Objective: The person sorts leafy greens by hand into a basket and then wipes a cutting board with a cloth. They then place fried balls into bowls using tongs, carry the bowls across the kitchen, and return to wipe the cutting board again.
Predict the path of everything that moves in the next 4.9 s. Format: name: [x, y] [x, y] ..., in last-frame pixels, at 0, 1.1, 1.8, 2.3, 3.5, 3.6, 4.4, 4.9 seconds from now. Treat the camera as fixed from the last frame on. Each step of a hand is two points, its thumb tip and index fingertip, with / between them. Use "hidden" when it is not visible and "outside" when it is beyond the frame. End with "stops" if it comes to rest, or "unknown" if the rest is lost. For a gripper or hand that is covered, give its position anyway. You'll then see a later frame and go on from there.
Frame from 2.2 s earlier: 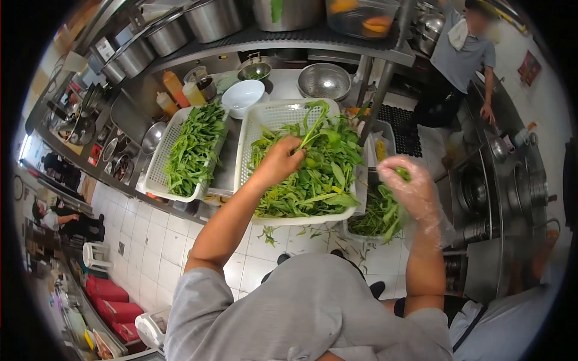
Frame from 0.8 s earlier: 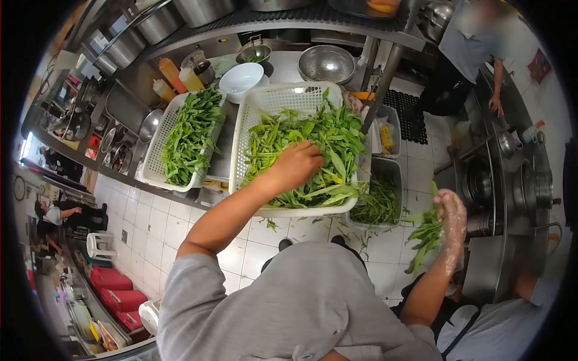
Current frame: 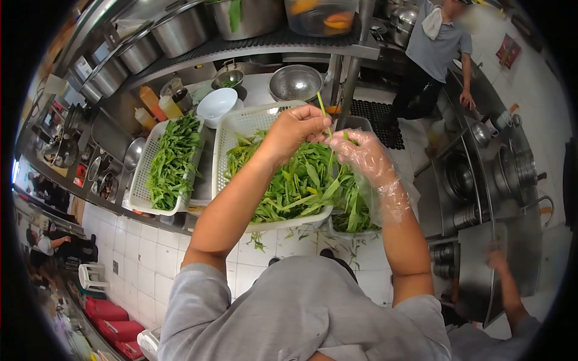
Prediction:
bunch of leafy greens: [352, 188] [349, 220] [370, 218] [405, 210] [389, 220] [387, 218] [376, 225] [343, 187]
left hand: [328, 118]/[325, 120] [332, 158]/[334, 151] [378, 172]/[378, 169] [375, 180]/[372, 173] [252, 126]/[253, 130] [255, 140]/[256, 143] [271, 119]/[272, 121] [321, 155]/[322, 155]
right hand: [334, 139]/[331, 140] [349, 192]/[349, 191] [374, 187]/[367, 194] [424, 179]/[421, 176] [408, 180]/[404, 182] [407, 177]/[402, 179] [390, 183]/[384, 188] [333, 139]/[333, 140]

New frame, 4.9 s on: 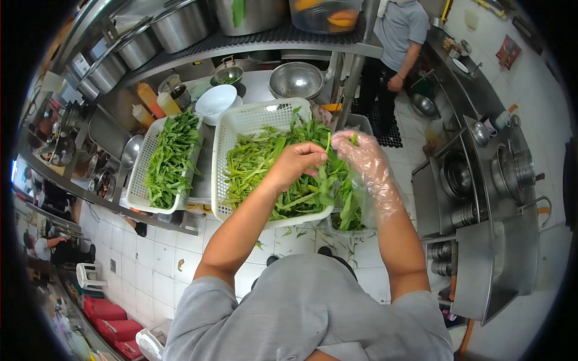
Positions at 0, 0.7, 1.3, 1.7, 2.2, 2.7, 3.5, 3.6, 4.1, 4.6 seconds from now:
bunch of leafy greens: [345, 185] [281, 161] [177, 147] [174, 161] hidden hidden hidden hidden hidden hidden
handful of leafy stalks: hidden hidden hidden hidden hidden hidden hidden hidden [244, 121] [260, 142]
left hand: [323, 153]/[324, 153] [249, 178]/[249, 174] [175, 280]/[180, 280] [168, 280]/[170, 279] [185, 235]/[189, 235] [271, 185]/[280, 157] [231, 131]/[230, 122] [237, 165]/[236, 155] [219, 139]/[217, 139] [240, 157]/[242, 161]
right hand: [336, 137]/[335, 138] [246, 124]/[252, 130] [143, 143]/[151, 135] [136, 138]/[146, 128] [157, 103]/[159, 97] [366, 168]/[355, 164] [353, 185]/[345, 187] [351, 187]/[343, 189] [337, 188]/[330, 190] [325, 177]/[320, 176]

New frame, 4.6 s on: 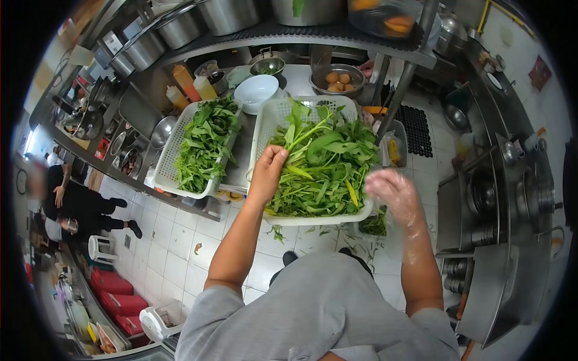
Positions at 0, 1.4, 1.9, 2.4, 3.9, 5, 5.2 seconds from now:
bunch of leafy greens: hidden [387, 140] [326, 122] [398, 52] [380, 197] [426, 246] [409, 225]
handful of leafy stalks: [309, 137] [303, 149] [304, 150] [308, 148] [256, 140] hidden hidden
left hand: [287, 150]/[287, 154] [290, 162]/[288, 161] [343, 193]/[322, 158] [312, 173]/[318, 183] [251, 163]/[261, 167] [307, 185]/[294, 192] [309, 185]/[305, 186]
right hand: [375, 181]/[369, 179] [415, 91]/[408, 90] [348, 28]/[336, 29] [469, 18]/[460, 15] [376, 159]/[377, 159] [448, 218]/[443, 219] [428, 197]/[423, 200]

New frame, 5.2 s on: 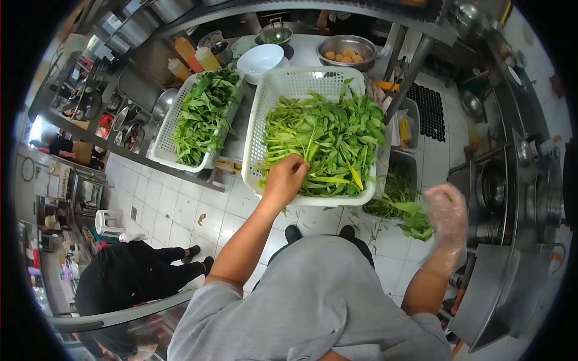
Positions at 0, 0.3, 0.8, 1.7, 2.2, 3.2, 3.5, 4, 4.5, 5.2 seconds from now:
bunch of leafy greens: [412, 218] [374, 212] [392, 165] [464, 207] [398, 194] [463, 182] [464, 205] [429, 192] [403, 192] [359, 166]
long leafy green stalks: hidden hidden hidden hidden hidden hidden hidden [294, 84] [294, 95] [332, 115]
left hand: [307, 163]/[302, 163] [285, 158]/[281, 158] [324, 180]/[327, 175] [293, 152]/[295, 142] [285, 135]/[281, 129] [394, 166]/[402, 151] [290, 159]/[288, 157] [256, 119]/[267, 115] [278, 120]/[282, 125] [304, 136]/[313, 134]
right hand: [436, 191]/[430, 193] [362, 192]/[360, 187] [340, 173]/[333, 166] [486, 187]/[482, 182] [413, 146]/[411, 143] [493, 156]/[491, 149] [499, 195]/[501, 185] [467, 156]/[460, 149] [428, 146]/[423, 146] [339, 128]/[343, 124]

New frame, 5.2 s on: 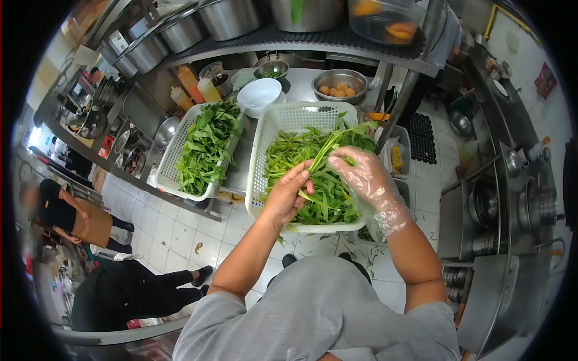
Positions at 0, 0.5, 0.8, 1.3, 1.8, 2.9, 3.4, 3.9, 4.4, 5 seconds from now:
bunch of leafy greens: [354, 194] [336, 204] [342, 217] [359, 198] [368, 192] [429, 222] [373, 215] [391, 195] [292, 147] [193, 166]
left hand: [305, 169]/[312, 167] [315, 172]/[321, 171] [313, 173]/[321, 173] [317, 177]/[325, 176] [341, 194]/[349, 194] [274, 163]/[274, 161] [292, 163]/[302, 169] [370, 189]/[373, 192] [269, 209]/[272, 204] [188, 226]/[190, 221]
right hand: [336, 161]/[339, 157] [334, 163]/[332, 167] [342, 172]/[341, 181] [347, 169]/[345, 156] [364, 161]/[366, 158] [459, 190]/[455, 190] [358, 190]/[356, 182] [402, 153]/[400, 152] [275, 90]/[278, 92] [172, 152]/[178, 134]

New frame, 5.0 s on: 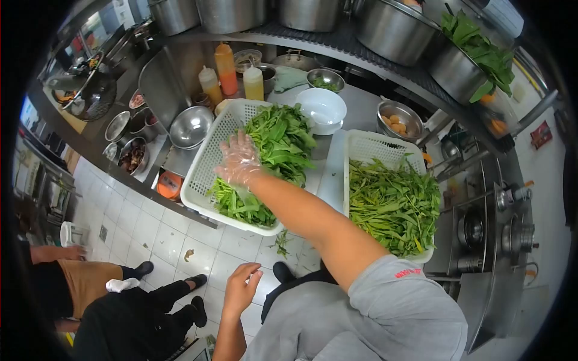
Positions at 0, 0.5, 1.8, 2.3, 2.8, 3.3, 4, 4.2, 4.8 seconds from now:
large white basket of greens: [390, 197] [390, 197] [245, 133] [249, 147] [248, 139] stops
left hand: [260, 270]/[259, 263] [300, 266]/[302, 262] [147, 145]/[164, 137] [160, 164]/[166, 158] [189, 240]/[194, 235] [277, 256]/[281, 256] [229, 307]/[233, 311] [199, 298]/[203, 300] [126, 232]/[131, 234]
right hand: [218, 160]/[227, 136] [314, 108]/[309, 85] [301, 201]/[318, 164] [267, 203]/[289, 172] [318, 214]/[330, 192] [315, 267]/[313, 257] [236, 277]/[235, 267] [188, 281]/[192, 272] [102, 232]/[107, 229]

